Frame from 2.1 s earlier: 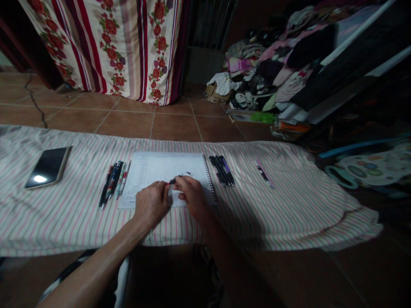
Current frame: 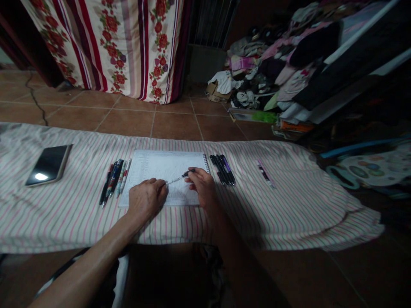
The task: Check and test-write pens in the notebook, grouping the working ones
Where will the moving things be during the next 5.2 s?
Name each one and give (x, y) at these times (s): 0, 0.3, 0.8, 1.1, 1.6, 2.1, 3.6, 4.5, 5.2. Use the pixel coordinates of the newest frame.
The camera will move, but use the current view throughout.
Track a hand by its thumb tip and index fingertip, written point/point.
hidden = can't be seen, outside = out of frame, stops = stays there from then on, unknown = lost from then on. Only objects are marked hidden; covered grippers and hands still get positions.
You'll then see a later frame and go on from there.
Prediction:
right hand: (189, 172)/(189, 169) (191, 173)/(190, 169) (189, 175)/(190, 169) (190, 175)/(189, 170) (196, 174)/(198, 170) (195, 176)/(195, 169) (186, 172)/(185, 179) (182, 177)/(181, 184) (184, 180)/(183, 185)

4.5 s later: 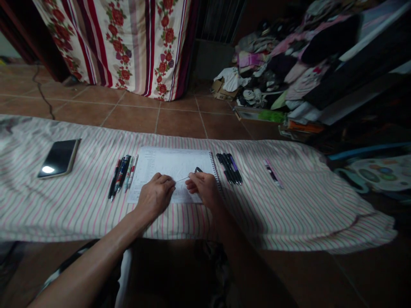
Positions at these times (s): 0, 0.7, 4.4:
left hand: (174, 187)/(176, 188) (172, 184)/(172, 181) (149, 175)/(153, 172)
right hand: (189, 175)/(188, 181) (191, 178)/(190, 182) (154, 196)/(150, 199)

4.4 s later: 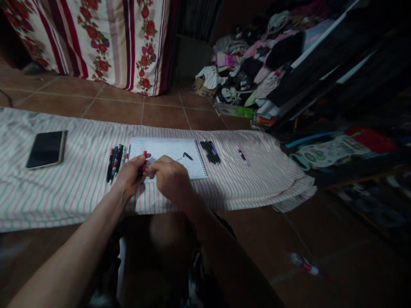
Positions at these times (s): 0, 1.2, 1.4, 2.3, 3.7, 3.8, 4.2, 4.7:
red and black pen lower barrel: (145, 157) (152, 155) (151, 154) (157, 159) (160, 168) (161, 167) (158, 166) (156, 164)
thin white pen refill: hidden (166, 163) (174, 156) (170, 157) stops
left hand: (146, 158)/(149, 155) (152, 157)/(151, 155) (151, 155)/(150, 154) (158, 161)/(158, 158) (161, 166)/(162, 166) (161, 166)/(161, 165) (158, 164)/(159, 165) (154, 166)/(155, 165)
right hand: (153, 172)/(150, 175) (180, 158)/(179, 160) (181, 157)/(178, 157) (179, 158)/(175, 159) (168, 165)/(165, 164) (166, 167)/(163, 164) (167, 165)/(164, 163) (172, 159)/(168, 160)

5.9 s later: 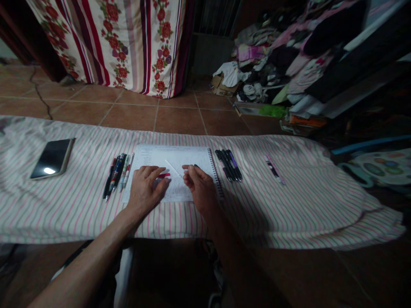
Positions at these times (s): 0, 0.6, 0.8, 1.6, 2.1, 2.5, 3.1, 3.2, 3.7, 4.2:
red and black pen lower barrel: (162, 175) hidden hidden hidden (161, 175) (150, 177) stops
thin white pen refill: (175, 169) (175, 169) (175, 169) (175, 169) (175, 169) (175, 169) (177, 167) (177, 167) (179, 165) (195, 168)
left hand: (167, 179)/(166, 170) (172, 180)/(174, 177) (170, 178)/(173, 176) (170, 182)/(175, 177) (160, 178)/(165, 174) (156, 175)/(161, 172) (166, 177)/(169, 177) (166, 177)/(169, 176) (169, 173)/(172, 172) (170, 175)/(175, 172)
right hand: (189, 166)/(183, 168) (173, 175)/(176, 171) (178, 172)/(177, 172) (181, 176)/(180, 176) (179, 175)/(180, 175) (181, 172)/(182, 174) (178, 180)/(179, 182) (179, 176)/(182, 170) (176, 173)/(175, 173) (198, 164)/(194, 168)

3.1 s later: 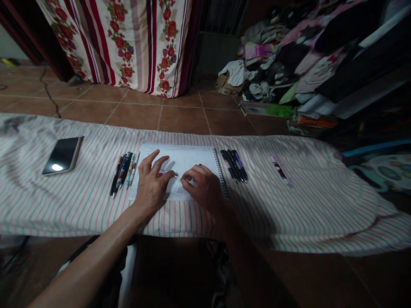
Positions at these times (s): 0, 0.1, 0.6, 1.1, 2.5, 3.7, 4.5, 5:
thin white pen refill: (181, 165) (182, 165) (185, 164) (200, 167) (207, 167) (200, 170) stops
left hand: (171, 176)/(174, 176) (172, 175)/(175, 175) (175, 171)/(177, 171) (176, 173)/(180, 171) (185, 176)/(184, 176) (185, 177)/(186, 176) (186, 178)/(186, 175) (188, 179)/(186, 176)
right hand: (184, 179)/(184, 181) (185, 175)/(187, 169) (182, 172)/(180, 172) (204, 164)/(200, 168) (201, 167)/(199, 165) (197, 170)/(194, 170) stops

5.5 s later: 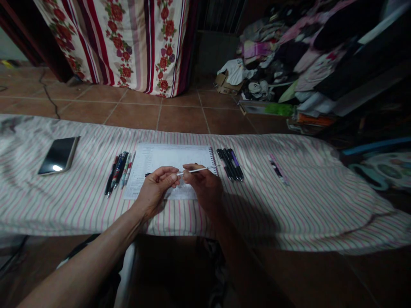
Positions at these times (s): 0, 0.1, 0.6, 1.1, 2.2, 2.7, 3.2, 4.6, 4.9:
thin white pen refill: (198, 170) (197, 169) (199, 169) (203, 170) (203, 168) (190, 170) (187, 173) (187, 167) (186, 167)
left hand: (180, 176)/(177, 172) (180, 176)/(176, 173) (181, 177)/(177, 175) (181, 177)/(177, 177) (170, 171)/(169, 171) (173, 180)/(175, 180) stops
right hand: (184, 174)/(183, 168) (185, 173)/(183, 168) (183, 175)/(179, 174) (182, 175)/(179, 174) (185, 172)/(183, 175) (178, 176)/(176, 178) (177, 179)/(175, 184) (176, 177)/(173, 182) (176, 176)/(176, 186)

